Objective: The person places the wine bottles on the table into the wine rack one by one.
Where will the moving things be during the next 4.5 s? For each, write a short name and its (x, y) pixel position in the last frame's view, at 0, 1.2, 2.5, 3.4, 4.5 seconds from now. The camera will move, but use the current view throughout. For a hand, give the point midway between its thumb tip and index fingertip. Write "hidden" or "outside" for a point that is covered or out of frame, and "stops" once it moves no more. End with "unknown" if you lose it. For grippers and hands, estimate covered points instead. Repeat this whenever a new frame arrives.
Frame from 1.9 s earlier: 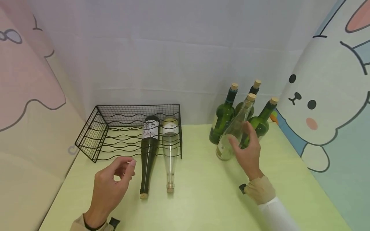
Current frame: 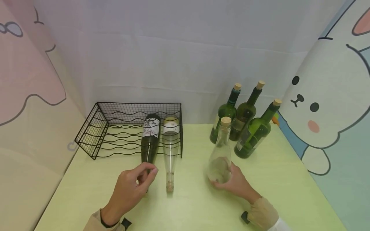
clear glass bottle with white label: (221, 156) (210, 171) (203, 189) (183, 181) (143, 172)
left hand: (156, 172) (180, 170) (162, 180) (138, 190) (104, 194)
right hand: (213, 171) (225, 186) (220, 195) (207, 157) (181, 128)

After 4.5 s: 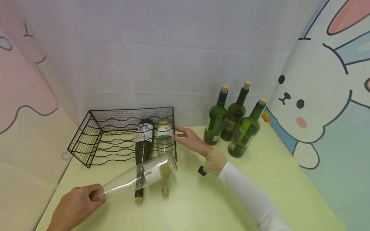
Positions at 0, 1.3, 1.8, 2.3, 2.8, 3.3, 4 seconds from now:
clear glass bottle with white label: (138, 176) hidden hidden (99, 177) (104, 171) (112, 167) (120, 155)

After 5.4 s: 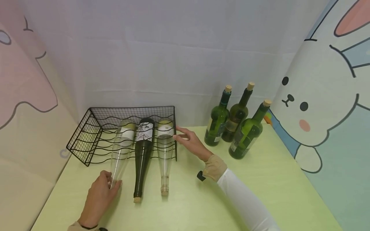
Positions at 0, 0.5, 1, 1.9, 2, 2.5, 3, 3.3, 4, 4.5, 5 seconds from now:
green wine bottle with white and gray label: (248, 132) (248, 132) (248, 132) (248, 132) (248, 132) (248, 132) (248, 132) (248, 132) (247, 132) (240, 146) (233, 158)
left hand: (115, 179) (119, 178) (118, 176) (117, 174) (116, 173) (108, 174) (96, 159) (131, 161) (182, 186) (178, 187) (172, 186)
right hand: (175, 131) (175, 132) (175, 132) (175, 131) (176, 131) (204, 152) (253, 151) (248, 144) (237, 144) (229, 157) (223, 170)

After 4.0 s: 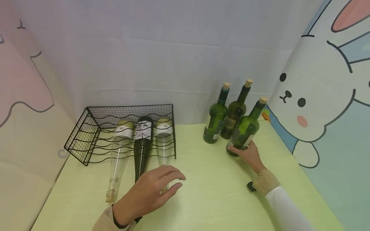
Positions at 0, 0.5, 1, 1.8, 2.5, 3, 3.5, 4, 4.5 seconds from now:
green wine bottle with white and gray label: (245, 130) (239, 143) (232, 156) (217, 148) (197, 161) (190, 170) (187, 177) (186, 175) (184, 174)
left hand: (181, 184) (177, 185) (172, 184) (166, 181) (177, 180) (167, 173) (165, 188) (162, 189) (157, 190)
right hand: (236, 142) (227, 154) (222, 167) (220, 161) (217, 163) (215, 166) (213, 171) (210, 169) (208, 169)

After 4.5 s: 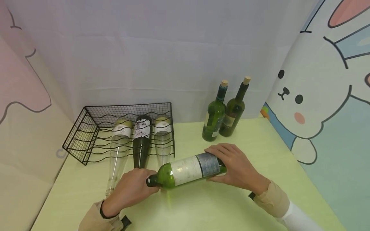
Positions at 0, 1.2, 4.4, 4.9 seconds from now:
green wine bottle with white and gray label: (182, 171) (140, 175) hidden hidden
left hand: (156, 188) (118, 197) unknown
right hand: (207, 166) (175, 130) (172, 131) (171, 131)

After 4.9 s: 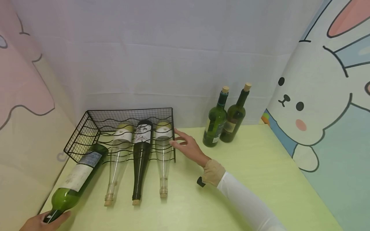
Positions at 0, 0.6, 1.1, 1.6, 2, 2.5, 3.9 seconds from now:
green wine bottle with white and gray label: hidden (85, 172) (92, 161) (96, 153) (97, 148) stops
right hand: (172, 135) (172, 135) (173, 135) (172, 135) (173, 134) (173, 135) (216, 150)

